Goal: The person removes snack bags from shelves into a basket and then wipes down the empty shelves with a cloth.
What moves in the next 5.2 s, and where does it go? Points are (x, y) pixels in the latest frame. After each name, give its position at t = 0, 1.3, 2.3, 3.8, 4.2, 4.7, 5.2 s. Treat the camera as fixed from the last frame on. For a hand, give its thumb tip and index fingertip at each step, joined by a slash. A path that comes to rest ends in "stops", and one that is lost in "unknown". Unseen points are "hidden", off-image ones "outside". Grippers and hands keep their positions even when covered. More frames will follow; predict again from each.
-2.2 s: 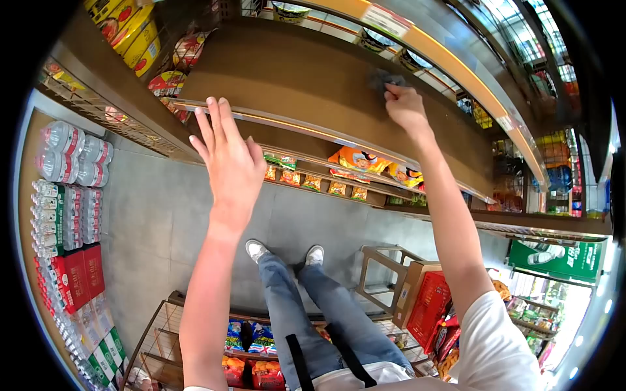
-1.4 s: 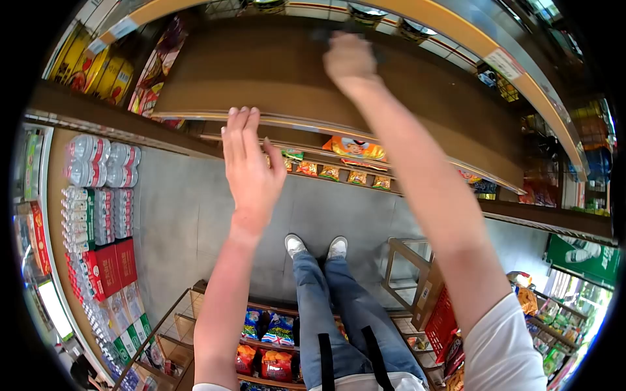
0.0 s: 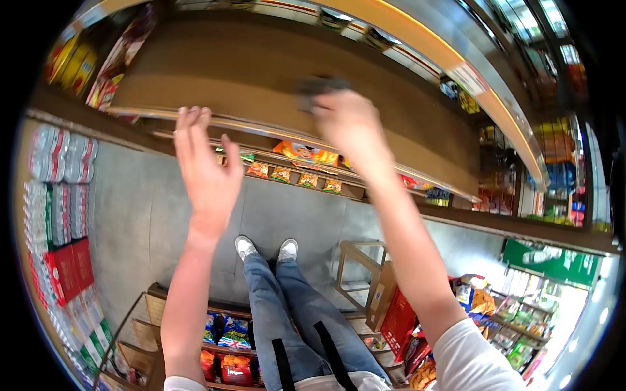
dark gray cleaning cloth: (319, 93) (366, 121) (392, 126) (410, 141) (428, 92) (460, 157) (412, 137)
left hand: (218, 138)/(207, 110) (357, 167)/(367, 149) (355, 170)/(367, 151) (353, 146)/(368, 141) (356, 146)/(370, 142) (367, 148)/(379, 143) (406, 174)/(418, 169)
right hand: (322, 109)/(319, 107) (375, 140)/(366, 121) (403, 143)/(402, 129) (424, 154)/(417, 146) (433, 100)/(435, 94) (462, 164)/(463, 161) (423, 147)/(418, 140)

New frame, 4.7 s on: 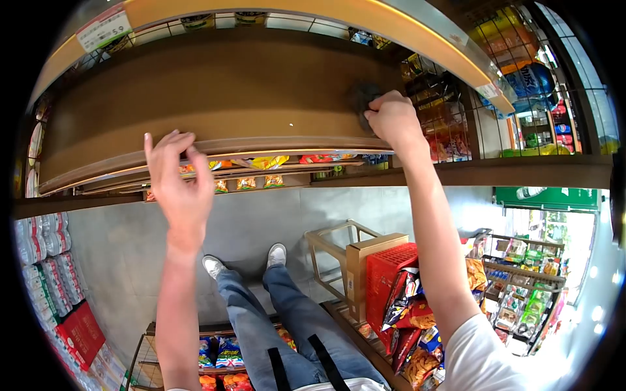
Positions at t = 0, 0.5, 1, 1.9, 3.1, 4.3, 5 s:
dark gray cleaning cloth: (367, 104) (263, 106) (380, 98) (391, 60) (376, 120) (37, 198) hidden
left hand: (184, 150)/(191, 138) (255, 157)/(266, 145) (250, 158)/(263, 144) (250, 157)/(262, 145) (255, 164)/(260, 148) (81, 317)/(81, 312) unknown
right hand: (372, 112)/(373, 107) (286, 110)/(277, 105) (389, 106)/(386, 101) (392, 70)/(397, 61) (398, 114)/(386, 110) (33, 192)/(36, 189) unknown

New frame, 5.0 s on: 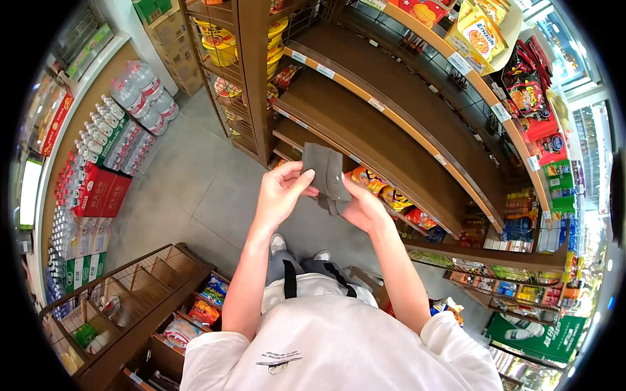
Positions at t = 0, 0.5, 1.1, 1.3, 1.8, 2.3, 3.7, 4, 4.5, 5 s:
dark gray cleaning cloth: (326, 176) (331, 187) (330, 198) (326, 192) (319, 193) (318, 200) (326, 197) (312, 203) (322, 178) (340, 96)
left hand: (313, 173)/(315, 168) (302, 178)/(301, 179) (302, 184)/(299, 180) (285, 184)/(288, 180) (273, 185)/(278, 177) (269, 188)/(275, 182) (330, 248)/(340, 225) (297, 229)/(298, 200) (305, 212)/(301, 197) (306, 126)/(282, 117)
right hand: (340, 176)/(325, 171) (359, 182)/(344, 179) (359, 190)/(356, 192) (368, 183)/(358, 183) (362, 183)/(351, 179) (366, 184)/(351, 182) (335, 188)/(330, 185) (326, 182)/(314, 185) (330, 156)/(321, 161) (337, 88)/(350, 80)

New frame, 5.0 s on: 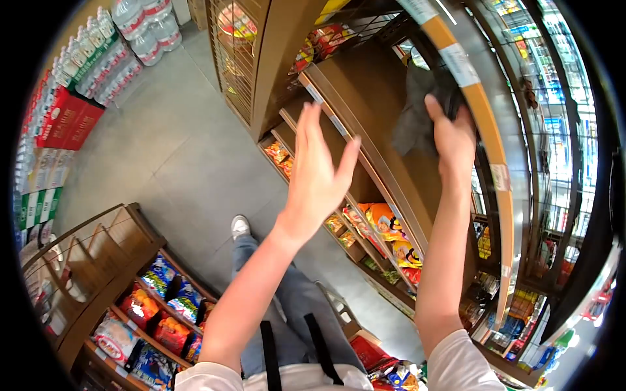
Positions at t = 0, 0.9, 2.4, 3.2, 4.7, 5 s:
dark gray cleaning cloth: (423, 110) (334, 82) (367, 133) (387, 164) (417, 218) (428, 237)
left hand: (355, 142)/(315, 105) (327, 92)/(314, 83) (351, 124)/(344, 123) (384, 166)/(377, 168) (417, 226)/(407, 225) (417, 223)/(405, 227)
right hand: (430, 97)/(447, 93) (319, 63)/(328, 72) (373, 140)/(371, 138) (393, 176)/(389, 172) (421, 228)/(417, 222) (431, 243)/(427, 240)

